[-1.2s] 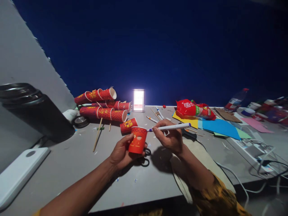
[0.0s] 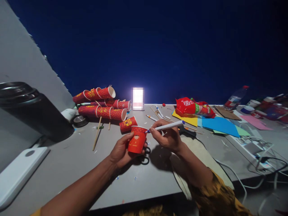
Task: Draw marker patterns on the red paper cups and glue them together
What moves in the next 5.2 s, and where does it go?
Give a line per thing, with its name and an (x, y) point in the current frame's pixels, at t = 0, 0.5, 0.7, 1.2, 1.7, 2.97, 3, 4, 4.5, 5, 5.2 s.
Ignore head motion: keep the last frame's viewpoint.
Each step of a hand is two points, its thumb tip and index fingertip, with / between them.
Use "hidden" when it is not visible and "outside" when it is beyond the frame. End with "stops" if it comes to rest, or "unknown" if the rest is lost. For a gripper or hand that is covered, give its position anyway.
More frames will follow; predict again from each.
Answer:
white marker with purple ends: (166, 127) (170, 126) (167, 127) (164, 129) (164, 129) (165, 129) (165, 129) (165, 128) (167, 125) (170, 122) (166, 123)
right hand: (152, 129)/(153, 132) (155, 125)/(155, 127) (152, 128)/(153, 130) (150, 130)/(151, 133) (150, 130)/(150, 133) (151, 130)/(151, 133) (151, 130)/(151, 133) (152, 130)/(153, 133) (154, 127)/(155, 130) (155, 123)/(157, 125) (152, 124)/(154, 126)

